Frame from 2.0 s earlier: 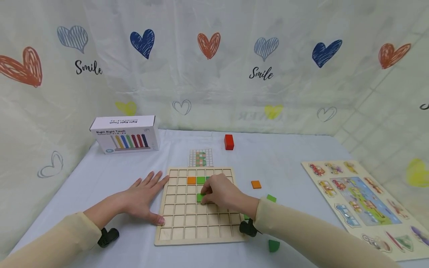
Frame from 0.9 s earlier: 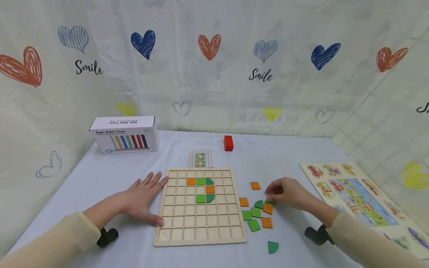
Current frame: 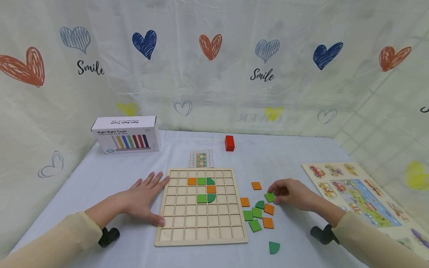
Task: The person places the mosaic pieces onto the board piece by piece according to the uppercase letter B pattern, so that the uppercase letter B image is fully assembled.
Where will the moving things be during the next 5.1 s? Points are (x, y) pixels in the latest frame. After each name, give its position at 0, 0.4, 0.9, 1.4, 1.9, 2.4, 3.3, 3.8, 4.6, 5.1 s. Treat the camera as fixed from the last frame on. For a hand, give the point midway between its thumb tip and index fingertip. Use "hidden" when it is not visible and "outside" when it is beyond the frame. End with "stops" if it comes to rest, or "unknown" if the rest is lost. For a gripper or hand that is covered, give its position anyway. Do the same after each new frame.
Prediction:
light green square tile: (270, 197) (268, 195) (238, 189) (204, 186) (192, 188) stops
right hand: (276, 198) (275, 197) (246, 190) (211, 189) (199, 192) (198, 193) (197, 192) (199, 191) (253, 178) (261, 188)

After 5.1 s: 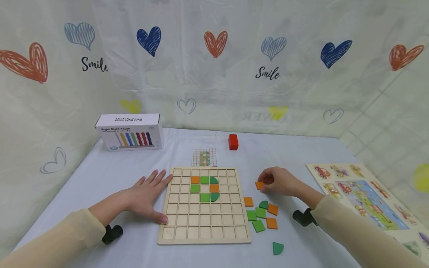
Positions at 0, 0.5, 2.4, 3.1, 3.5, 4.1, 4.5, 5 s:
orange square tile: (260, 185) (255, 180) (194, 198) stops
right hand: (265, 188) (260, 183) (200, 202) (199, 201) (199, 200) (219, 191) (251, 190) (263, 209)

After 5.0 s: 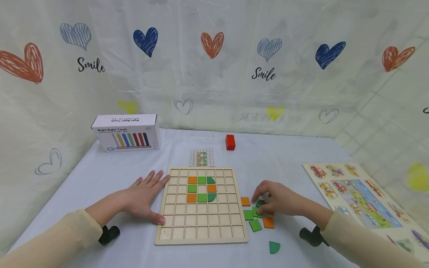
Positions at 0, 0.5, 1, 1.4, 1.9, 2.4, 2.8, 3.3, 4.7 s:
light green square tile: (257, 213) (256, 210) (255, 204) (238, 196) (209, 200) (194, 207) stops
right hand: (260, 208) (259, 213) (259, 207) (242, 199) (215, 203) (200, 210) (197, 212) (196, 213) (212, 201)

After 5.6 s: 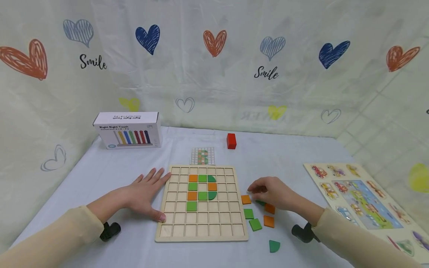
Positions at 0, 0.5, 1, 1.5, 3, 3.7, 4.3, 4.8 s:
orange square tile: (246, 199) (246, 199) (246, 199) (229, 198) (202, 206) stops
right hand: (255, 196) (251, 201) (252, 201) (235, 201) (207, 209) (208, 209) (221, 202) (255, 192)

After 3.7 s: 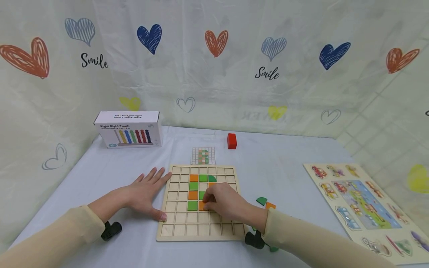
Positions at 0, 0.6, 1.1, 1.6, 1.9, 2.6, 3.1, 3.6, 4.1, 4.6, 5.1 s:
dark green quarter-circle tile: (261, 201) (261, 201) (261, 201) (260, 200) (259, 198) (244, 196) (223, 200) (214, 205) stops
right hand: (209, 208) (222, 201) (256, 192) (265, 203) (263, 202) (249, 196) (228, 198) (218, 205) (217, 206) (218, 207) (222, 208)

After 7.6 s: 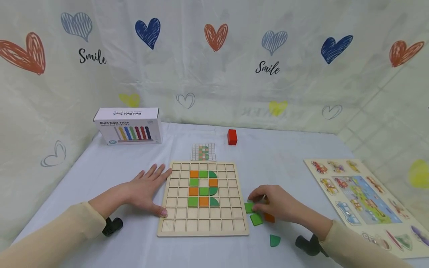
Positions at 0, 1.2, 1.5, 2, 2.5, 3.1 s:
orange square tile: hidden (270, 199) (261, 194) (224, 199) (198, 210) (192, 212)
right hand: (255, 207) (277, 202) (268, 198) (231, 203) (206, 214) (200, 218)

